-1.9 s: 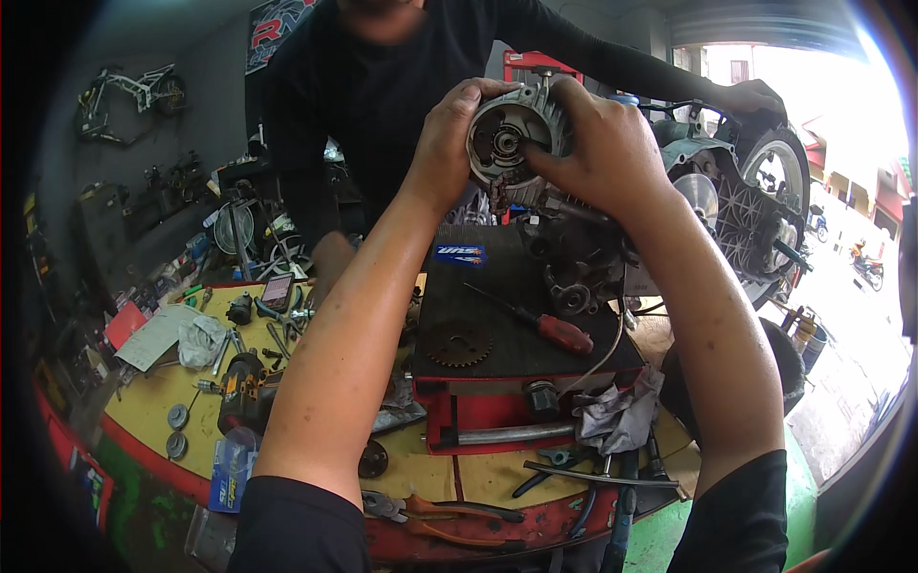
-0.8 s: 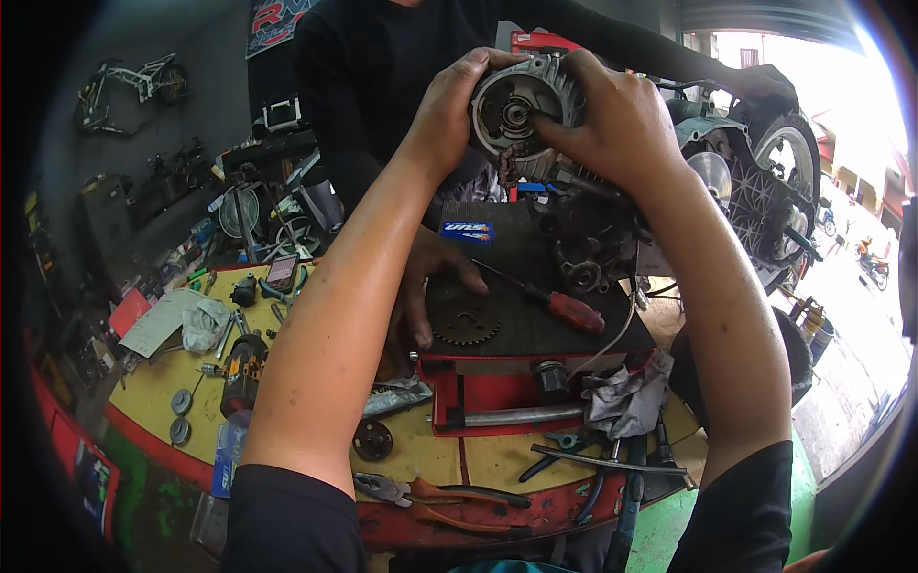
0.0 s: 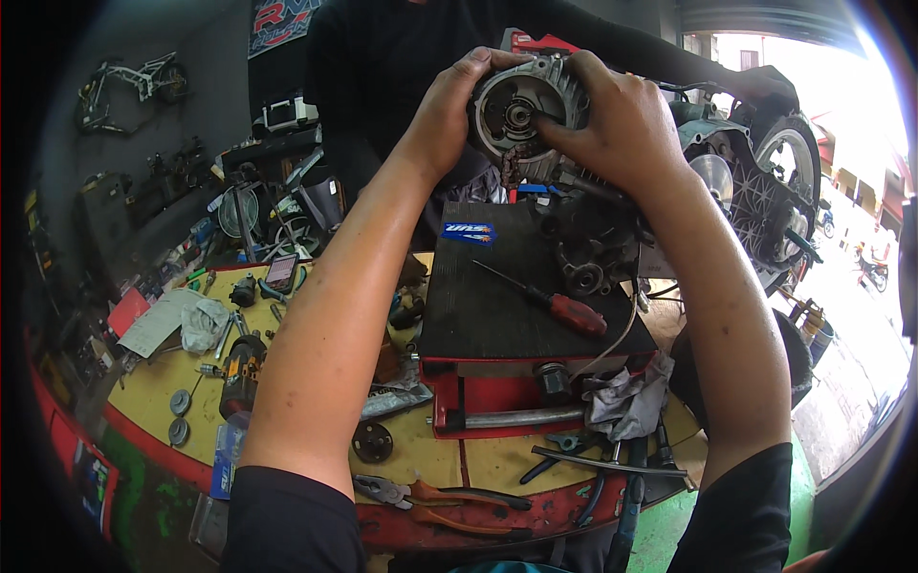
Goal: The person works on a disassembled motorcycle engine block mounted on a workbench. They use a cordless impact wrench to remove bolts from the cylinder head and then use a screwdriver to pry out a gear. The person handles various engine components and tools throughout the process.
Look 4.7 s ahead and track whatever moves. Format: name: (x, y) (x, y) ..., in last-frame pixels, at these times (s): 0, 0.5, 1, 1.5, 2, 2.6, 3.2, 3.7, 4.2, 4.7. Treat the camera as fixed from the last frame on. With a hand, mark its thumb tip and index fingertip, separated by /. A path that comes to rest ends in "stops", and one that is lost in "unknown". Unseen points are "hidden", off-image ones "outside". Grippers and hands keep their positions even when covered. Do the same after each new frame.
left hand: (473, 48)/(531, 64) (472, 51)/(531, 64) (500, 62)/(534, 63) (512, 71)/(530, 64) (503, 58)/(528, 69) (497, 58)/(528, 68) (495, 58)/(529, 65) (496, 57)/(529, 62) (500, 60)/(530, 67) (452, 67)/(480, 65)
right hand: (546, 122)/(572, 64) (547, 121)/(572, 68) (558, 115)/(577, 55) (565, 110)/(535, 88) (556, 121)/(537, 97) (559, 119)/(543, 99) (555, 118)/(540, 96) (557, 118)/(541, 97) (552, 119)/(536, 96) (544, 124)/(527, 93)

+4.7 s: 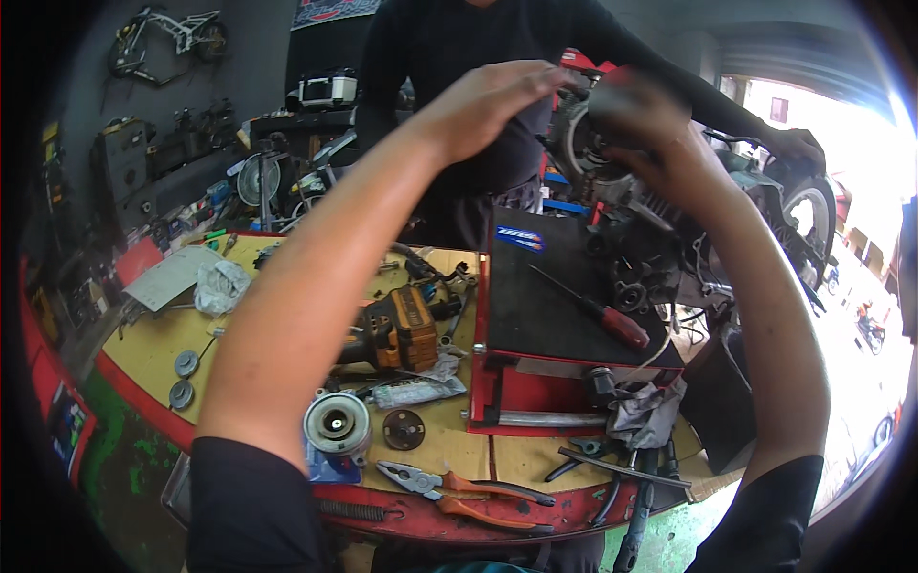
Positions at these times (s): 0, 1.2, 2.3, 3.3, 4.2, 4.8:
brown toothed cam sprocket gear: hidden (414, 234) (420, 299) (438, 362) (427, 354) (384, 324)
left hand: (554, 84)/(568, 86) (410, 237)/(418, 228) (395, 283)/(403, 240) (402, 373)/(404, 372) (384, 361)/(372, 347) (351, 341)/(322, 307)
right hand: (615, 152)/(606, 121) (626, 144)/(606, 114) (632, 137)/(609, 111) stops

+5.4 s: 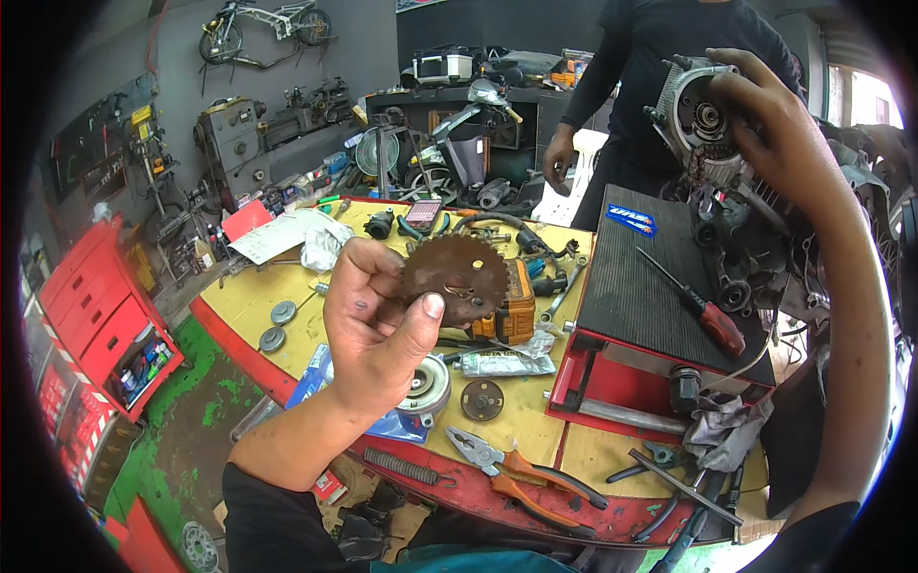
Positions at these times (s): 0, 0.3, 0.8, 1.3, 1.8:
left hand: (430, 299)/(395, 268) (435, 294)/(396, 263) (434, 290)/(394, 266) (443, 289)/(403, 263) (455, 292)/(406, 245)

